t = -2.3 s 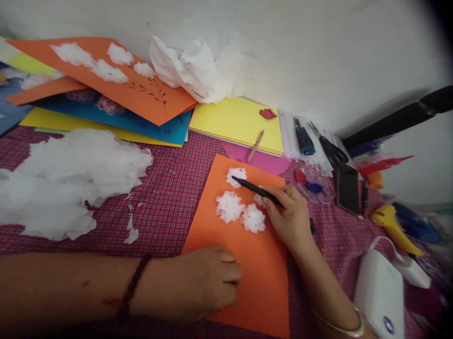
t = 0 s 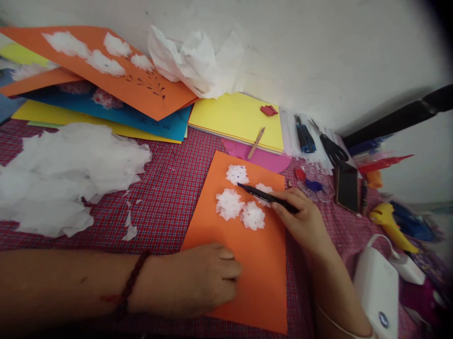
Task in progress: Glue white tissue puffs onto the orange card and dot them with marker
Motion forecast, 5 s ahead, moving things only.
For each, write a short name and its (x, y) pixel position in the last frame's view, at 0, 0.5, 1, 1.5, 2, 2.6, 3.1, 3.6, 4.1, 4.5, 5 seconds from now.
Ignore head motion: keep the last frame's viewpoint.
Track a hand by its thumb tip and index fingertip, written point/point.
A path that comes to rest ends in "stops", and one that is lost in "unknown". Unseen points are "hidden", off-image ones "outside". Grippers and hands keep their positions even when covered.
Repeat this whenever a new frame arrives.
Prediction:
black marker pen: (268, 198) (277, 195) (267, 191) (275, 185) (297, 213) (284, 220) (288, 217) (291, 208) (295, 200) (294, 199) (301, 217)
right hand: (274, 202)/(268, 196) (284, 199)/(279, 192) (271, 197)/(267, 189) (284, 193)/(276, 188) (303, 227)/(298, 224) (292, 229)/(285, 226) (294, 227)/(288, 223) (297, 219)/(293, 215) (303, 206)/(300, 210) (302, 205)/(298, 208) (311, 225)/(306, 218)

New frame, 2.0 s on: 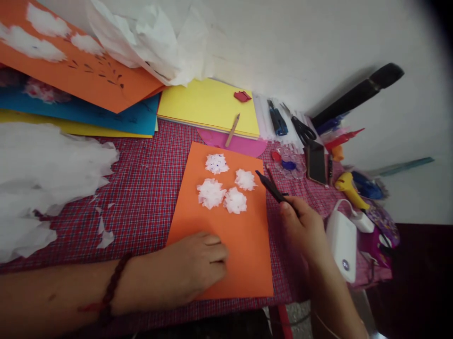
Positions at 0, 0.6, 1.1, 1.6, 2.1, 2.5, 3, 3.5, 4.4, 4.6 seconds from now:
black marker pen: (275, 192) (265, 200) (267, 197) (270, 189) (271, 181) (270, 180) (279, 195) (286, 193) (270, 187) (271, 183)
right hand: (280, 203)/(276, 202) (271, 207)/(266, 206) (273, 205)/(268, 203) (275, 197)/(272, 195) (278, 184)/(277, 189) (277, 184)/(275, 187) (287, 201)/(283, 195) (292, 197)/(288, 193) (278, 192)/(272, 189) (280, 186)/(275, 186)

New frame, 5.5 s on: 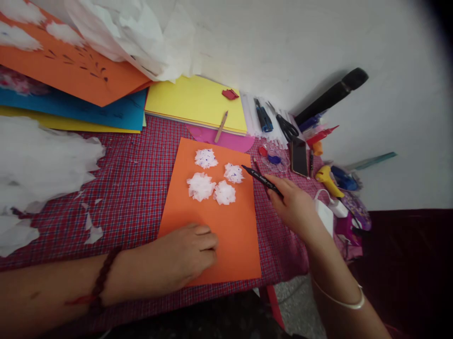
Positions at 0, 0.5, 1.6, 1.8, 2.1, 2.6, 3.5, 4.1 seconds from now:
black marker pen: (263, 181) (263, 191) (294, 171) (292, 169) (292, 169) (272, 181) (226, 197) (233, 192)
right hand: (270, 190)/(262, 176) (271, 206)/(264, 188) (302, 179)/(300, 173) (300, 177)/(299, 172) (300, 176)/(297, 170) (278, 199)/(273, 193) (234, 206)/(229, 199) (236, 198)/(232, 192)

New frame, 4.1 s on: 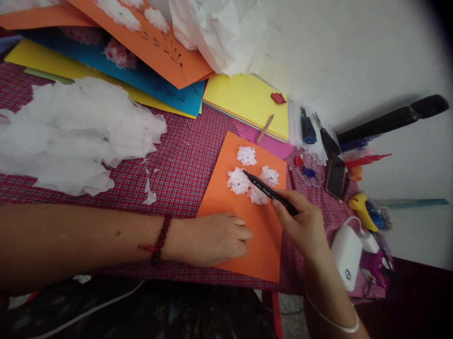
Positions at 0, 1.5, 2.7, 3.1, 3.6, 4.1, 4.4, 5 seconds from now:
black marker pen: (270, 193) (272, 194) (329, 190) (326, 186) (330, 184) (275, 212) (269, 214) (265, 207)
right hand: (273, 200)/(268, 193) (275, 200)/(269, 193) (332, 197)/(332, 189) (327, 192)/(325, 185) (331, 199)/(330, 189) (278, 224)/(275, 210) (273, 224)/(268, 209) (269, 218)/(264, 203)

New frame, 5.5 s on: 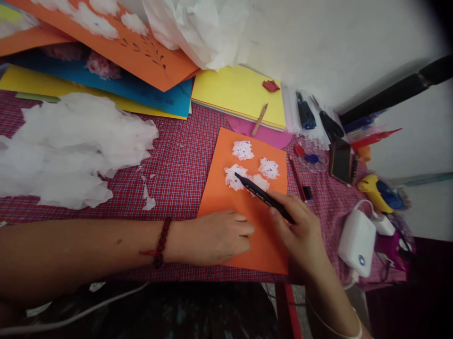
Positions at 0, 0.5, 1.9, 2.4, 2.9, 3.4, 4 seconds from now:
black marker pen: (265, 198) (271, 203) (274, 199) (270, 199) (266, 196) (341, 173) (343, 169)
right hand: (273, 208)/(265, 193) (280, 213)/(275, 204) (285, 210)/(280, 200) (282, 210)/(275, 200) (285, 206)/(276, 197) (348, 182)/(346, 175) (343, 178)/(342, 174)

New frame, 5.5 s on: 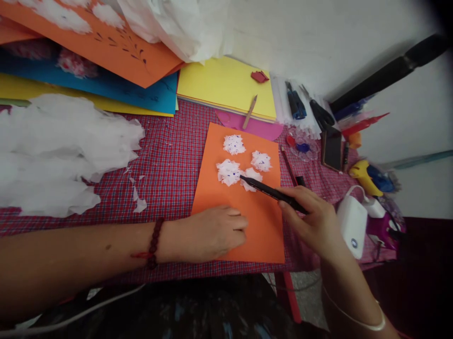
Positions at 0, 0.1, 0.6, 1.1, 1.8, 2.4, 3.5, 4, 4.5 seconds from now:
black marker pen: (274, 194) (286, 192) (279, 198) (280, 197) (329, 164) (323, 156) hidden (282, 202) (279, 205)
left hand: (238, 244)/(232, 246) (239, 245)/(232, 247) (237, 244)/(232, 246) (237, 243)/(235, 244) (234, 235)/(239, 248) (237, 234)/(239, 248) (239, 242)/(235, 246) stops
right hand: (283, 201)/(276, 191) (290, 203)/(284, 191) (288, 208)/(283, 196) (288, 204)/(281, 193) (336, 172)/(329, 165) (327, 162)/(319, 157) unknown

